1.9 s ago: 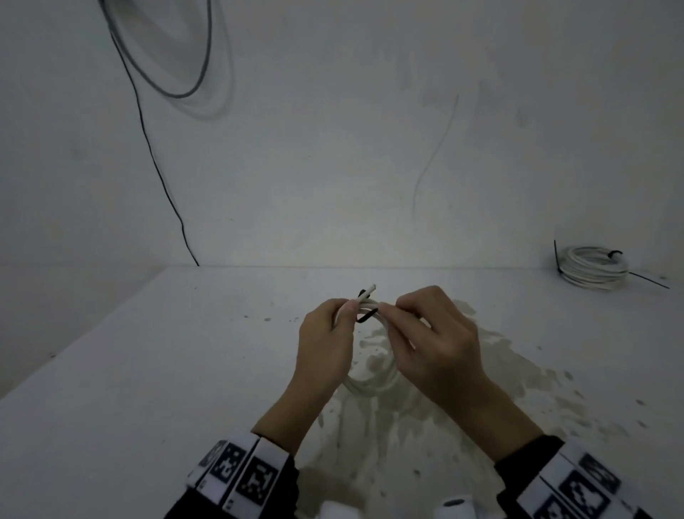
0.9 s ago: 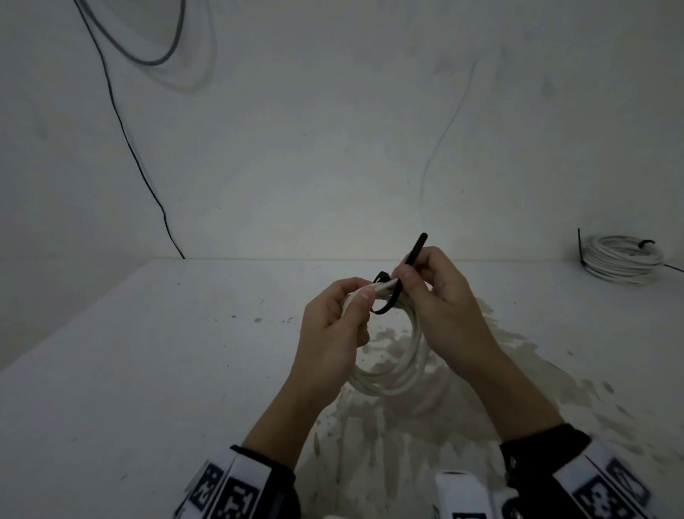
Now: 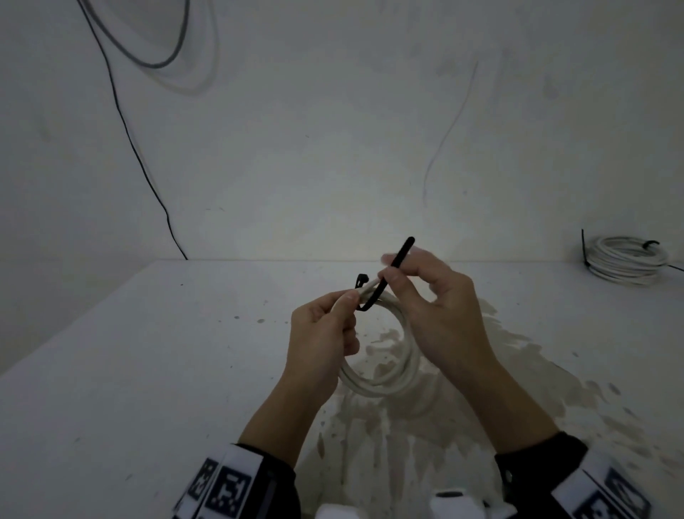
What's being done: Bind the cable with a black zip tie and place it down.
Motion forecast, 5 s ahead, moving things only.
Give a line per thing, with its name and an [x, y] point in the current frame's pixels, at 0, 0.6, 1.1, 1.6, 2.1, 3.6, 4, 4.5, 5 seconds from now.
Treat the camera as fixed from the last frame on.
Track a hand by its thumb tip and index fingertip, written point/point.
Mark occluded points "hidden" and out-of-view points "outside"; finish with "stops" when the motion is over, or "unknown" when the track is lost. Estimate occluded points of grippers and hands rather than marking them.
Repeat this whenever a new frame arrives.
coiled white cable: [377, 345] [369, 343] [374, 341] [380, 341] [377, 343] [379, 326] [385, 340] [388, 341] [387, 349]
black zip tie: [381, 285] [369, 293] [382, 291] [391, 294] [384, 289] [345, 282] [362, 288] [365, 291] [369, 298]
left hand: [352, 293]/[374, 295] [350, 285]/[370, 286] [368, 281]/[389, 281] [377, 286]/[398, 283] [374, 285]/[398, 284] [333, 284]/[353, 277] [352, 289]/[375, 282] [357, 289]/[375, 299] [356, 297]/[368, 312]
right hand: [388, 269]/[378, 273] [371, 288]/[364, 299] [387, 287]/[381, 296] [396, 293]/[395, 300] [382, 297]/[387, 284] [420, 270]/[409, 255] [410, 286]/[387, 267] [426, 288]/[395, 283] [411, 292]/[386, 294]

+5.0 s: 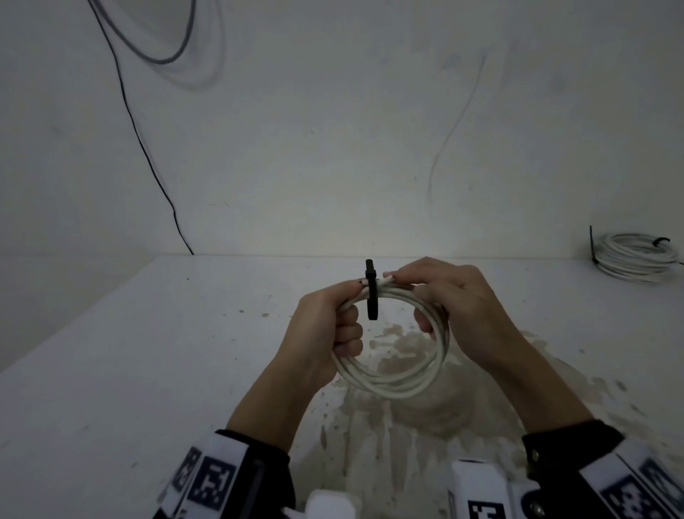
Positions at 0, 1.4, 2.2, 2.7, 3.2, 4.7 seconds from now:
coiled white cable: [390, 340] [403, 351] [400, 352] [404, 374] [412, 383] [402, 383]
black zip tie: [372, 290] [386, 292] [380, 281] [420, 312] [434, 298] [436, 300]
left hand: [359, 289]/[370, 303] [375, 287]/[398, 306] [377, 276]/[402, 294] [402, 305]/[423, 305] [411, 302]/[436, 313] [422, 306]/[456, 309]
right hand: [414, 284]/[389, 285] [389, 278]/[379, 272] [390, 274]/[382, 264] [406, 276]/[402, 277] [441, 250]/[440, 259] [462, 236]/[460, 255]

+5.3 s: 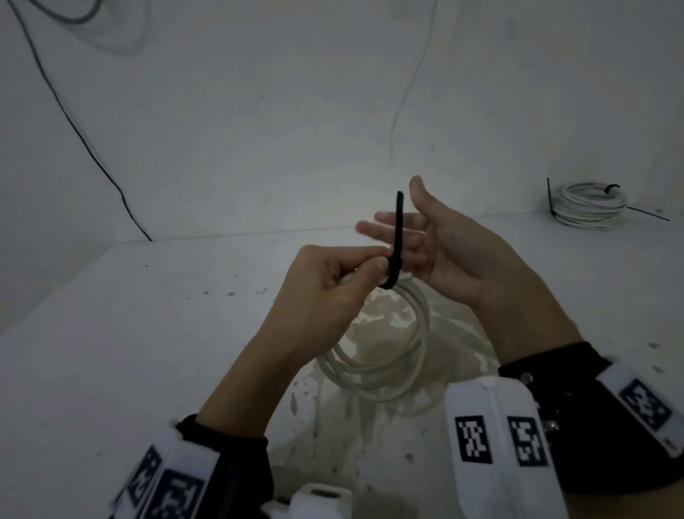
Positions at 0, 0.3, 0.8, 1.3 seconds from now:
coiled white cable: [374, 340] [364, 328] [374, 332] [357, 270]
black zip tie: [397, 251] [391, 240] [385, 240] [315, 215]
left hand: [379, 255]/[408, 250] [377, 250]/[405, 242] [366, 243]/[393, 243] [302, 215]/[330, 214]
right hand: [405, 183]/[378, 218] [377, 206]/[376, 233] [383, 197]/[367, 232] [396, 173]/[385, 244]

